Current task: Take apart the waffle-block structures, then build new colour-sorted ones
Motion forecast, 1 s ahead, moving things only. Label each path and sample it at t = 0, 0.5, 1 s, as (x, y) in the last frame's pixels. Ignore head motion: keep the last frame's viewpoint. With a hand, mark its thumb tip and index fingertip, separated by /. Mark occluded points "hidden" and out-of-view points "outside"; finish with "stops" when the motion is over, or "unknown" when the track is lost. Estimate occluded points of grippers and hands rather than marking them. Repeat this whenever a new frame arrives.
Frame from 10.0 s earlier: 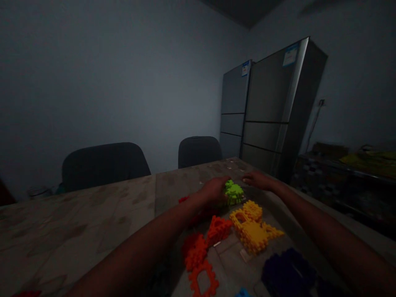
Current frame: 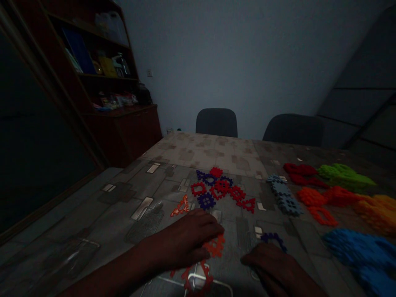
left hand: (209, 255)/(227, 241) (189, 213)/(199, 207) (185, 206)/(191, 209)
right hand: (265, 264)/(247, 266) (263, 266)/(245, 264) (214, 280)/(209, 276)

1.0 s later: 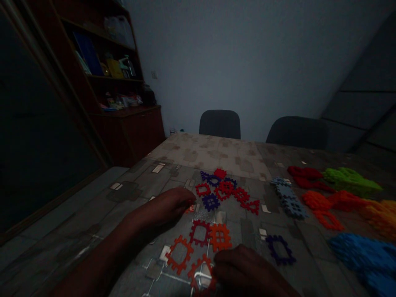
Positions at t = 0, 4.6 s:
orange round-hole waffle piece: (202, 276) (233, 249)
right hand: (219, 280)/(214, 276) (238, 263)/(228, 224)

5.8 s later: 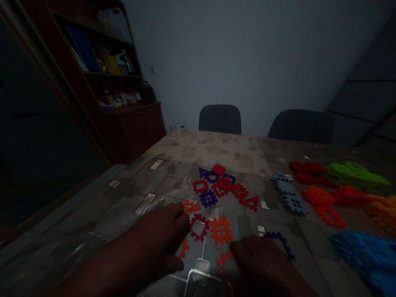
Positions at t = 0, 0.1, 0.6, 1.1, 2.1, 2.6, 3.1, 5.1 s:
orange round-hole waffle piece: (228, 268) (229, 266) (235, 267) (235, 267) (237, 266) (230, 265) (232, 263) (341, 210)
orange round-hole waffle piece: (183, 249) (180, 252) (179, 244) (229, 251) (237, 261) (230, 260) (235, 259) (341, 208)
orange triangular waffle piece: (191, 207) (191, 207) (191, 207) (191, 207) hidden hidden (194, 208) (180, 206)
left hand: (177, 261)/(188, 237) (174, 266)/(185, 241) (174, 256)/(177, 266) (224, 250)/(233, 230) (199, 208)/(210, 209) (201, 210)/(211, 213) (189, 195)/(198, 193) unknown
right hand: (231, 274)/(231, 253) (234, 273)/(232, 252) (254, 269)/(240, 248) (263, 250)/(247, 228) (236, 267)/(235, 249) (235, 263)/(235, 266) (233, 257)/(234, 250) (351, 218)/(334, 201)

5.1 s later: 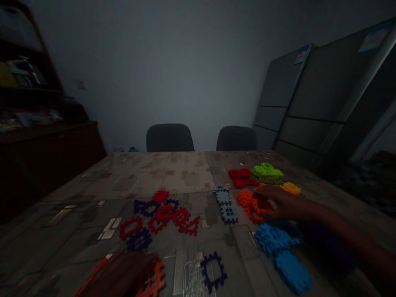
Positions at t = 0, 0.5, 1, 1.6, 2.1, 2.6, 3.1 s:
orange four-hole square waffle piece: hidden hidden (212, 211) (249, 193) stops
right hand: (263, 214)/(254, 202) (264, 212)/(252, 201) (276, 207)/(265, 201) (282, 207)/(271, 205) (280, 209)/(269, 205) (281, 207)/(274, 210) (271, 207)/(273, 216)

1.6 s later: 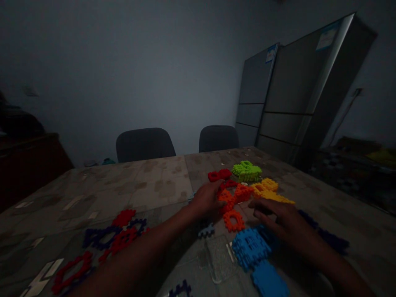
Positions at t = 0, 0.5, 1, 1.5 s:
left hand: (222, 204)/(225, 182) (229, 210)/(227, 188) (217, 207)/(223, 199) (223, 246)/(231, 225)
right hand: (255, 212)/(247, 209) (255, 213)/(244, 209) (256, 211)/(250, 215) (248, 210)/(250, 220)

